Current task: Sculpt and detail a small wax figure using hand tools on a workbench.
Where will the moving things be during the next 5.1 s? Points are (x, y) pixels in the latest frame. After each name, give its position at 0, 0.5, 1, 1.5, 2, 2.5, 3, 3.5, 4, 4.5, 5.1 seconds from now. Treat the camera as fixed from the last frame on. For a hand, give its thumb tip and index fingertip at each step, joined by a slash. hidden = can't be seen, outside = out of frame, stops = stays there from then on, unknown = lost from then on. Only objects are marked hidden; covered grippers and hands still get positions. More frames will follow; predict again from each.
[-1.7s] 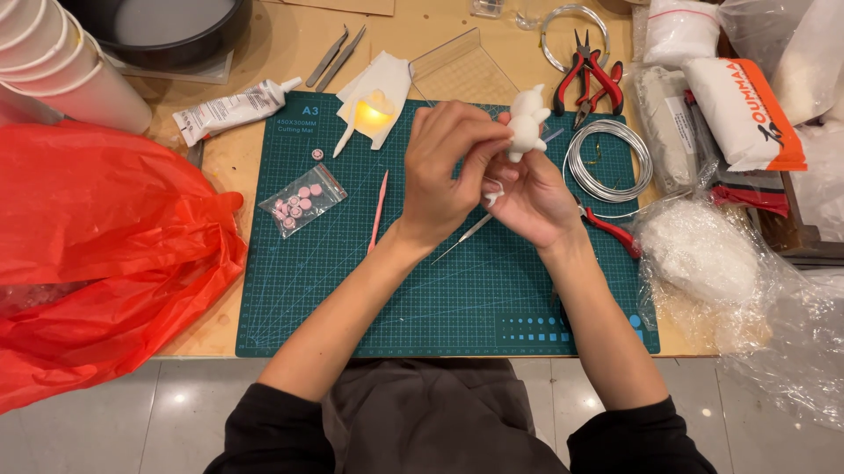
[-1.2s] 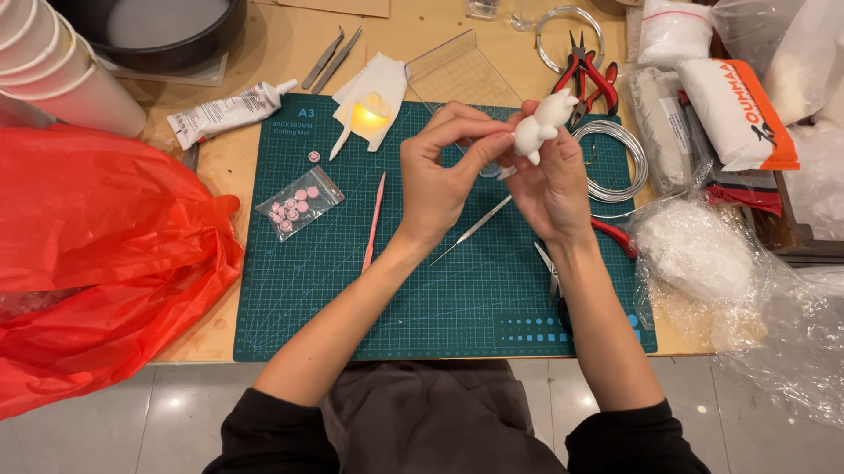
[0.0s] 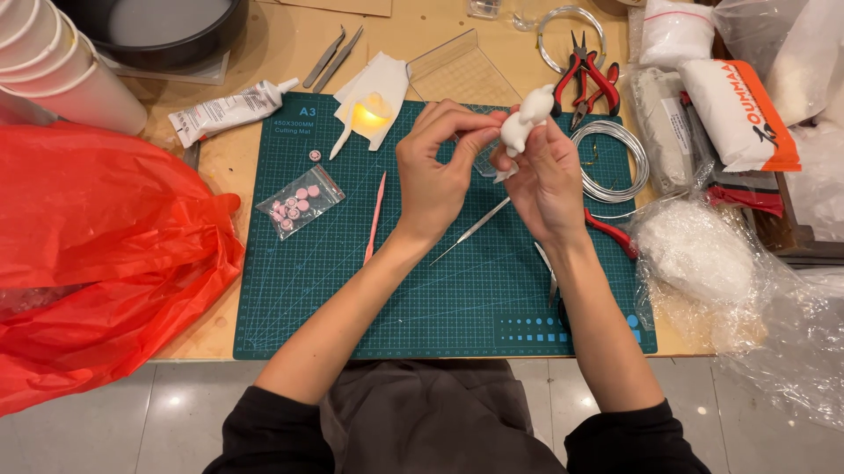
small white animal figurine: (526, 120) (505, 114) (484, 126) (478, 132) (469, 134) (466, 135) (464, 138) (541, 113) (520, 153) (518, 149) (425, 121)
glowing white clay lamp with stem: (371, 115) (371, 115) (415, 75) (478, 111) (467, 102) (465, 102) (464, 108) (460, 123) (477, 148) (474, 149) (369, 79)
small white clay scrap: (504, 174) (504, 173) (494, 180) (492, 181) (489, 181) (486, 182) (484, 184) (514, 164) hidden hidden hidden
left hand: (495, 133)/(496, 126) (350, 113)/(343, 106) (394, 92)/(401, 86) (455, 120)/(458, 112) (448, 110)/(448, 104) (445, 111)/(448, 106) (446, 113)/(449, 106) (441, 126)/(443, 122) (461, 149)/(454, 151) (463, 156)/(453, 158) (365, 88)/(367, 85)
right hand: (546, 128)/(514, 112) (510, 130)/(498, 113) (486, 146)/(479, 116) (479, 149)/(477, 114) (471, 154)/(468, 123) (469, 157)/(466, 127) (466, 159)/(462, 128) (521, 133)/(521, 94) (473, 165)/(505, 145) (477, 153)/(503, 143) (406, 143)/(431, 112)

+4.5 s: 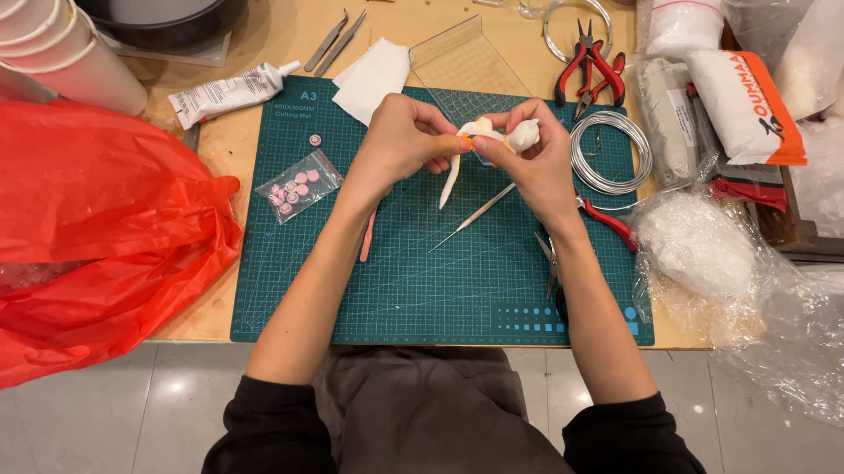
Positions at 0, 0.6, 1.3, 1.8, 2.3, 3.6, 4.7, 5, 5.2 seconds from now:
small white animal figurine: (522, 136) (424, 111) hidden hidden (403, 113) stops
glowing white clay lamp with stem: (477, 133) (380, 53) (372, 45) (491, 65) (521, 72) (536, 118) (524, 127) (533, 112) (618, 69)
left hand: (466, 142)/(456, 144) (369, 70)/(371, 66) (362, 71)/(383, 62) (475, 89)/(480, 69) (504, 83)/(505, 62) (510, 122)/(515, 104) (501, 120)/(503, 113) (497, 112)/(500, 98) (490, 117)/(491, 110)
right hand: (480, 139)/(508, 129) (409, 129)/(435, 98) (416, 63)/(410, 44) (511, 70)/(516, 46) (541, 89)/(558, 53) (511, 140)/(502, 130) (503, 152)/(492, 152) (515, 135)/(497, 133) (613, 88)/(588, 83)

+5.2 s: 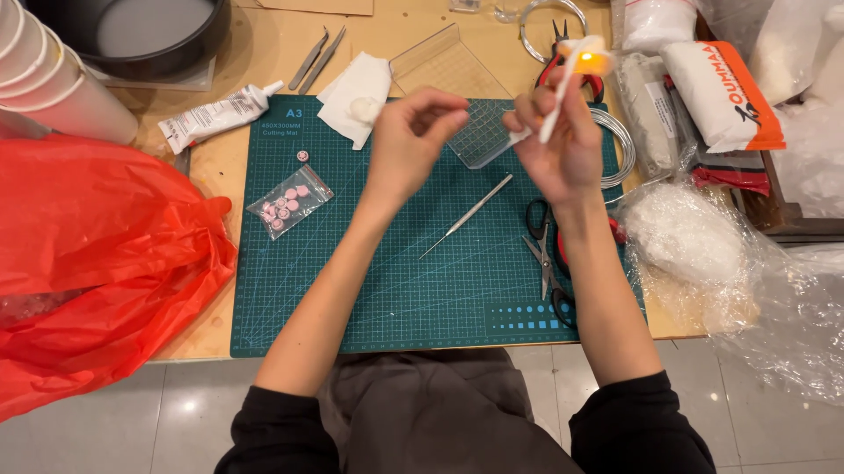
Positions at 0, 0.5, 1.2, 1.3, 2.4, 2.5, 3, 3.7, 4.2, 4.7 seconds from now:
glowing white clay lamp with stem: (584, 59) (564, 75) (568, 67) (567, 67) (474, 108) (474, 109) (477, 119) (479, 120) (488, 124) (492, 124)
small white clay scrap: (518, 136) (513, 138) (506, 141) (505, 141) hidden hidden hidden (531, 115) (546, 117) (553, 116)
left hand: (465, 115)/(465, 108) (506, 148)/(506, 148) (479, 125)/(474, 143) (489, 132)/(477, 141) (426, 93)/(429, 84) (430, 96)/(433, 86) (448, 112)/(446, 112) (468, 119)/(453, 113) (470, 128)/(466, 117) (465, 121)/(459, 92)
right hand: (581, 78)/(556, 75) (549, 109)/(522, 100) (566, 97)/(539, 71) (562, 98)/(534, 74) (459, 144)/(455, 132) (457, 145)/(455, 123) (454, 152)/(455, 132) (458, 150)/(462, 137) (467, 146)/(475, 135) (465, 148)/(477, 137)

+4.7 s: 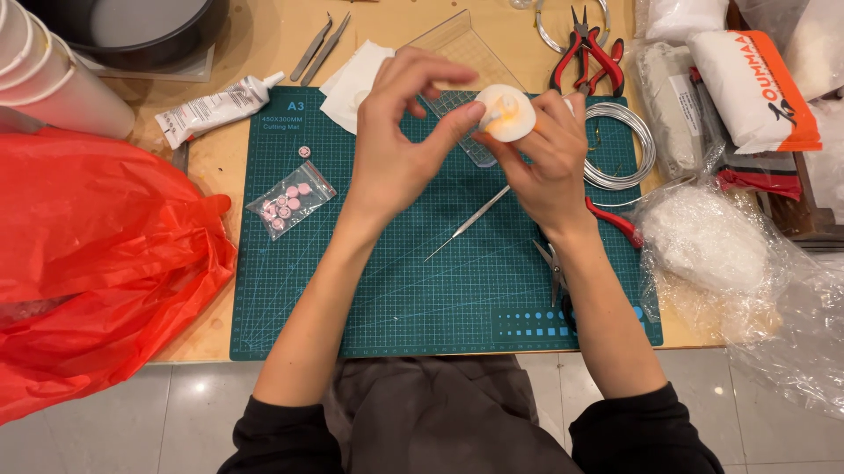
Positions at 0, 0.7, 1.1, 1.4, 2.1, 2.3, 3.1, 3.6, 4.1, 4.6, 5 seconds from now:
glowing white clay lamp with stem: (504, 113) (485, 119) (485, 120) (484, 118) (482, 120) (480, 120) (473, 100) (490, 115) (490, 110) (515, 98) (509, 102)
pink sculpting tool: (362, 254) (362, 254) (362, 254) (362, 254) (362, 254) hidden hidden hidden hidden (375, 218) (387, 58)
small white clay scrap: (570, 105) (552, 105) (554, 106) (557, 108) (558, 111) (558, 112) (526, 145) (507, 164) (507, 160) (533, 154) hidden
left hand: (475, 111)/(469, 80) (470, 122)/(471, 84) (472, 127)/(472, 84) (468, 120)/(474, 88) (476, 140)/(485, 102) (478, 136)/(481, 105) (471, 116)/(470, 87) (488, 132)/(497, 95) (480, 118)/(480, 98) (382, 217)/(363, 214) (421, 69)/(426, 45)
right hand: (475, 138)/(488, 128) (469, 155)/(477, 137) (470, 152)/(480, 135) (468, 147)/(483, 132) (476, 148)/(480, 134) (478, 148)/(478, 132) (514, 116)/(501, 84) (511, 115)/(485, 121) (511, 111)/(483, 107) (537, 100)/(513, 101) (523, 114)/(509, 97)

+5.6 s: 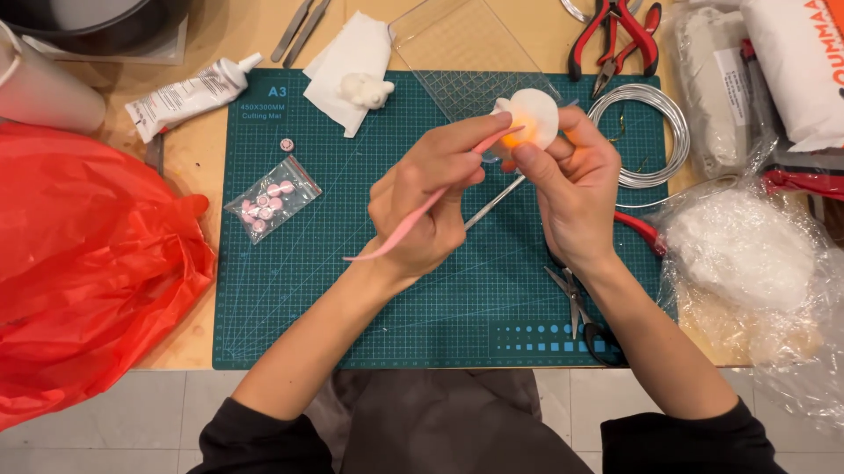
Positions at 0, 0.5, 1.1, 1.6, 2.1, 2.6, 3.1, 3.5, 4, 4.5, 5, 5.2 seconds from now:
pink sculpting tool: (433, 200) (436, 205) (443, 212) (439, 216) (445, 218) (444, 216) (437, 214) stops
left hand: (479, 157)/(467, 151) (477, 157)/(468, 161) (479, 163)/(476, 168) (478, 165)/(474, 170) (504, 179)/(477, 177) (500, 177)/(478, 175) (480, 166)/(472, 173) (480, 168)/(472, 176) (479, 169)/(473, 173) (486, 170)/(472, 177) (495, 176)/(474, 178) (485, 173)/(473, 177)
right hand: (524, 147)/(527, 121) (524, 149)/(529, 125) (525, 150)/(530, 125) (524, 153)/(530, 128) (523, 155)/(530, 133) (525, 154)/(532, 132) (526, 153)/(534, 129) (527, 155)/(534, 132) (526, 155)/(534, 131) (523, 158)/(532, 137) stops

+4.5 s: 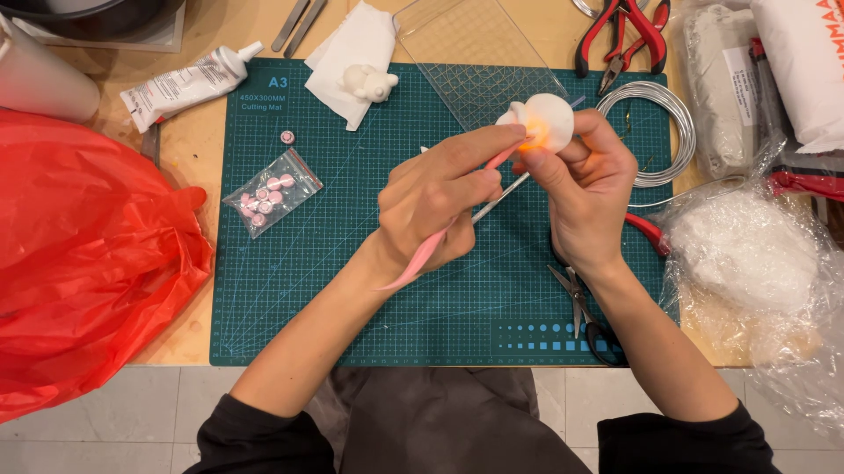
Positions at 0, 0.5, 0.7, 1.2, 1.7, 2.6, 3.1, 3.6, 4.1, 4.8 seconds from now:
left hand: (496, 164)/(483, 172) (505, 171)/(485, 173) (495, 168)/(484, 172) (490, 170)/(482, 171) (505, 177)/(490, 177) (513, 178)/(492, 172) stops

